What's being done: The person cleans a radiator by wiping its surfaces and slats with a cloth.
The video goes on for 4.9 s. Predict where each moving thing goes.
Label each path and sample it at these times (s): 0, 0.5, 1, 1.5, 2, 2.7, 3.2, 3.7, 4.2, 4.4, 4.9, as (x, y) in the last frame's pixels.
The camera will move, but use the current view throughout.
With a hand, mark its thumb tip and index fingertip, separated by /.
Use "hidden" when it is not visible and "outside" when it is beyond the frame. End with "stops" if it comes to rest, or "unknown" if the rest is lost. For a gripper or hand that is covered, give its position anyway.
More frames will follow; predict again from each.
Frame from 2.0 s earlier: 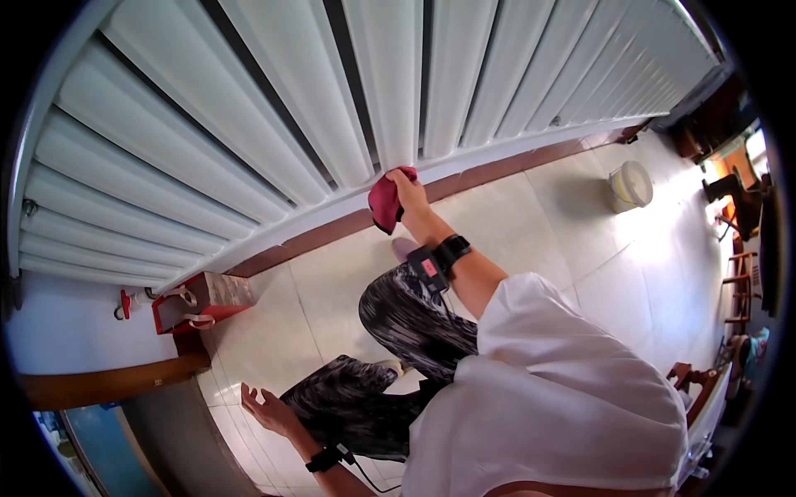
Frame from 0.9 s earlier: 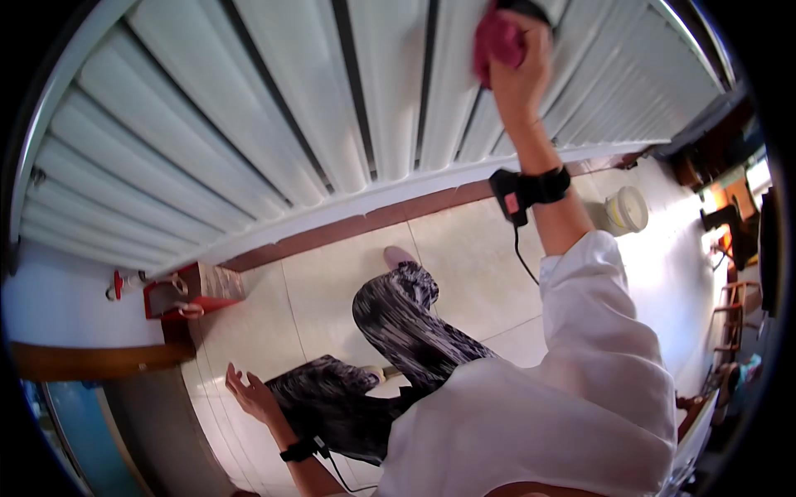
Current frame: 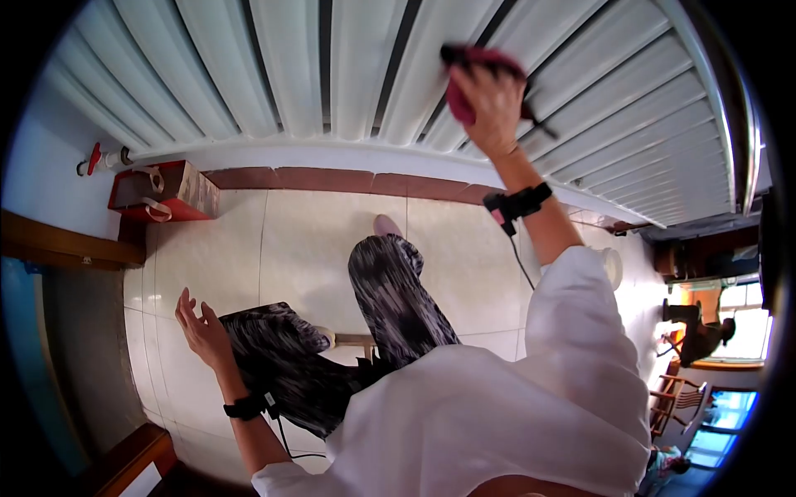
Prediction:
dark pink cloth with black trim: (479, 80) (480, 43) (376, 140) outside (361, 152) (392, 159) (483, 190) (304, 236) (340, 199) (336, 202) (350, 155)
left hand: (203, 307)/(187, 289) (202, 306)/(186, 289) (202, 307)/(186, 290) (203, 306)/(188, 289) (201, 315)/(186, 299) (200, 317)/(185, 301) (220, 348)/(222, 332) outside (308, 204)/(303, 197) (316, 183)/(326, 176) (360, 137)/(334, 130)
right hand: (468, 97)/(455, 68) (474, 74)/(441, 49) (384, 152)/(367, 149) outside (375, 167)/(356, 159) (408, 177)/(391, 155) (494, 167)/(485, 162) (306, 216)/(296, 208) (346, 191)/(338, 180) (352, 206)/(350, 181) (367, 241)/(361, 236)

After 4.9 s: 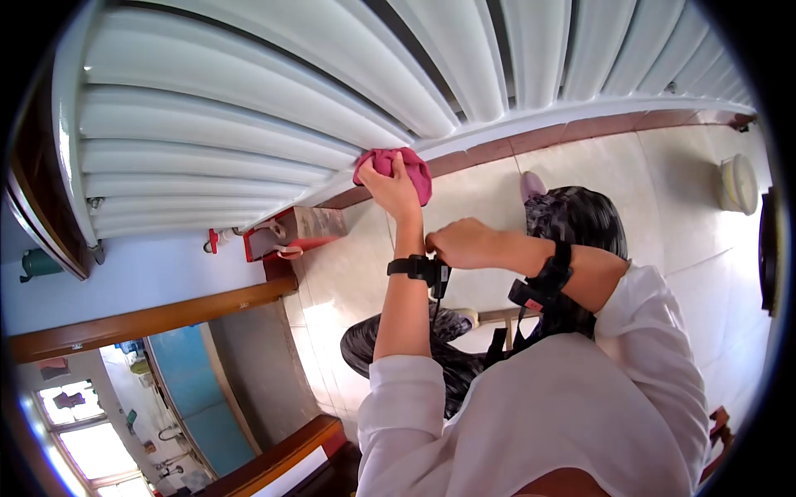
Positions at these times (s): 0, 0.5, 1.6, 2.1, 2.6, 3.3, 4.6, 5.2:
dark pink cloth with black trim: (398, 171) (408, 168) (419, 167) (416, 167) (391, 191) (359, 194) (379, 169) (399, 210)
left hand: (398, 151)/(372, 156) (415, 142)/(372, 153) (413, 143)/(378, 154) (409, 148)/(377, 154) (372, 168)/(355, 168) (352, 178)/(331, 173) (390, 185)/(384, 171) (394, 195)/(385, 184)
right hand: (440, 252)/(437, 246) (449, 253)/(449, 244) (480, 262)/(479, 263) (468, 271)/(462, 267) (467, 251)/(467, 248) (460, 258)/(463, 257) (463, 249)/(463, 247) (459, 250)/(460, 247)

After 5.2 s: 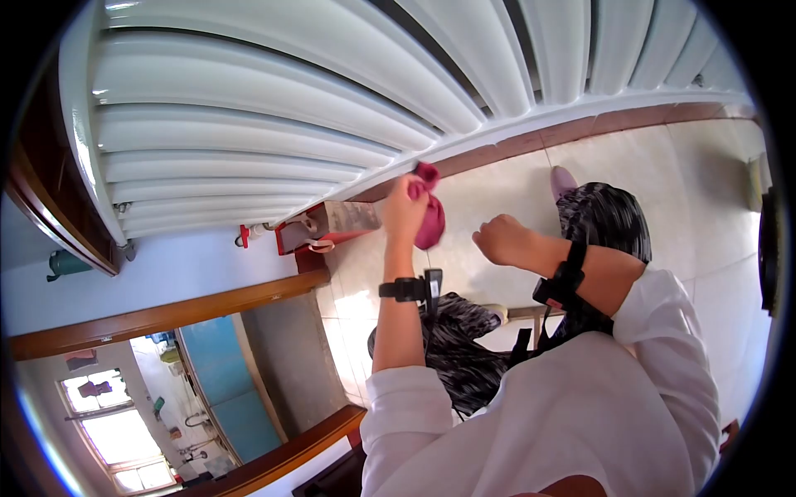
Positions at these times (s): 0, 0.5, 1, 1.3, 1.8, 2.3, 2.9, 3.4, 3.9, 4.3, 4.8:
dark pink cloth with black trim: (427, 207) (419, 178) (453, 170) (450, 169) (435, 166) (444, 169) (406, 231) (89, 155) (177, 154) (89, 125) (84, 115)
left hand: (422, 192)/(412, 181) (414, 165)/(400, 157) (449, 159)/(441, 144) (445, 159)/(440, 143) (429, 163)/(429, 155) (439, 156)/(438, 150) (390, 213)/(383, 205) (100, 144)/(76, 157) (189, 143)/(151, 146) (73, 108)/(50, 122) unknown
right hand: (487, 248)/(488, 245) (488, 249)/(490, 246) (489, 249)/(489, 247) (488, 250)/(489, 246) (489, 251)/(491, 250) (490, 251)/(491, 249) (492, 231)/(494, 230) (497, 243)/(499, 232) (498, 241)/(499, 232) (495, 248)/(495, 239) (512, 246)/(509, 232)

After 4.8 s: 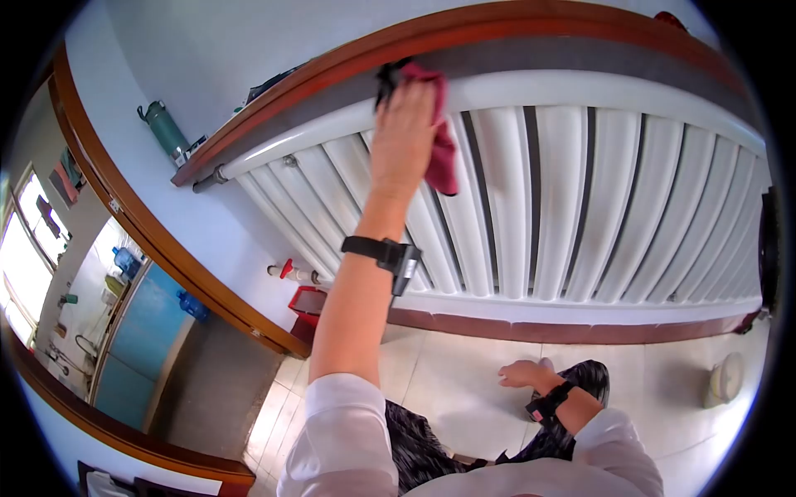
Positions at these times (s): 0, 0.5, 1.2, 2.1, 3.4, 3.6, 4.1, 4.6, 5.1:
dark pink cloth with black trim: (429, 124) (429, 257) (445, 114) (353, 128) (407, 113) (335, 129) (445, 129) (411, 219) (390, 170)
left hand: (441, 119)/(431, 85) (409, 211)/(400, 216) (369, 348)/(372, 339) (390, 358)/(394, 350) (401, 369)/(404, 359) (407, 362)/(408, 354) (409, 369)/(411, 361) (410, 372)/(411, 363) (418, 371)/(420, 363)
right hand: (503, 383)/(503, 376) (472, 346)/(488, 276) (468, 124)/(432, 82) (370, 128)/(338, 108) (422, 115)/(391, 90) (359, 128)/(336, 110) (473, 135)/(419, 112) (431, 219)/(400, 200) (415, 185)/(380, 158)

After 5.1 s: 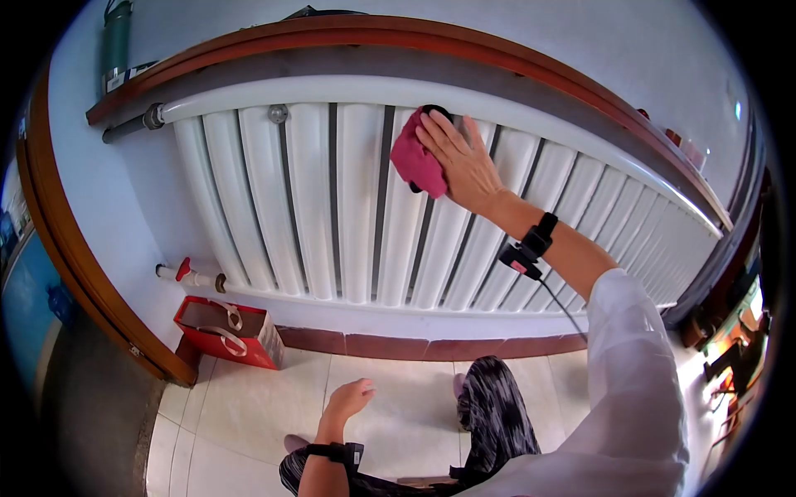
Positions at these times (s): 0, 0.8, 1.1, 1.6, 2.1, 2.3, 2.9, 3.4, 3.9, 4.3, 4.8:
dark pink cloth with black trim: (420, 154) (398, 158) (395, 157) (380, 159) (373, 181) (373, 159) (367, 225) (337, 224) (342, 163) (333, 185) (345, 189)
right hand: (439, 176)/(419, 139) (424, 170)/(401, 136) (418, 171)/(395, 136) (401, 173)/(377, 135) (393, 180)/(374, 139) (396, 167)/(377, 126) (388, 220)/(349, 199) (360, 216)/(332, 194) (366, 169)/(340, 145) (357, 176)/(339, 155) (368, 174)/(339, 153)

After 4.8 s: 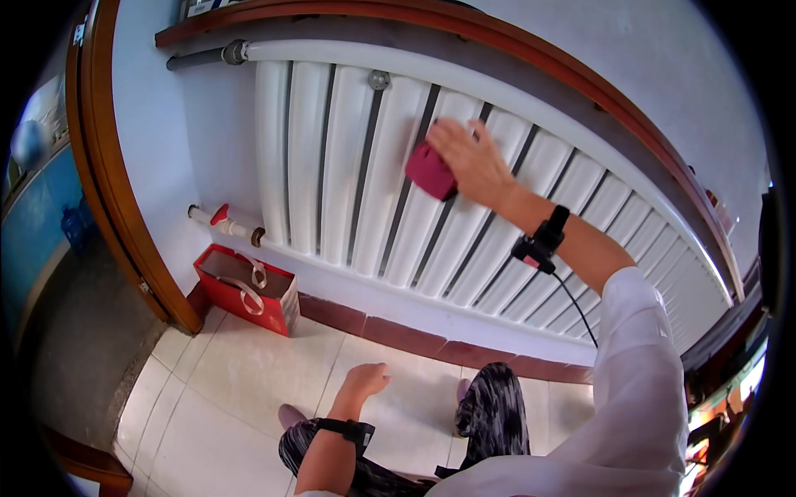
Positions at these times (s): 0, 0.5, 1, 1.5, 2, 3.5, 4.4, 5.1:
dark pink cloth with black trim: (432, 169) (425, 164) (421, 186) (446, 150) (448, 166) (397, 334) (377, 354) (395, 338)
left hand: (390, 379)/(384, 372) (390, 378)/(384, 369) (390, 377)/(386, 368) (393, 378)/(386, 373) (393, 380)/(387, 375) (387, 323)/(386, 323) (375, 334)/(373, 325) (372, 350)/(360, 346)
right hand: (457, 161)/(436, 133) (448, 160)/(434, 134) (445, 182)/(427, 155) (474, 154)/(454, 122) (472, 173)/(450, 142) (409, 326)/(407, 308) (397, 341)/(398, 324) (411, 317)/(420, 311)

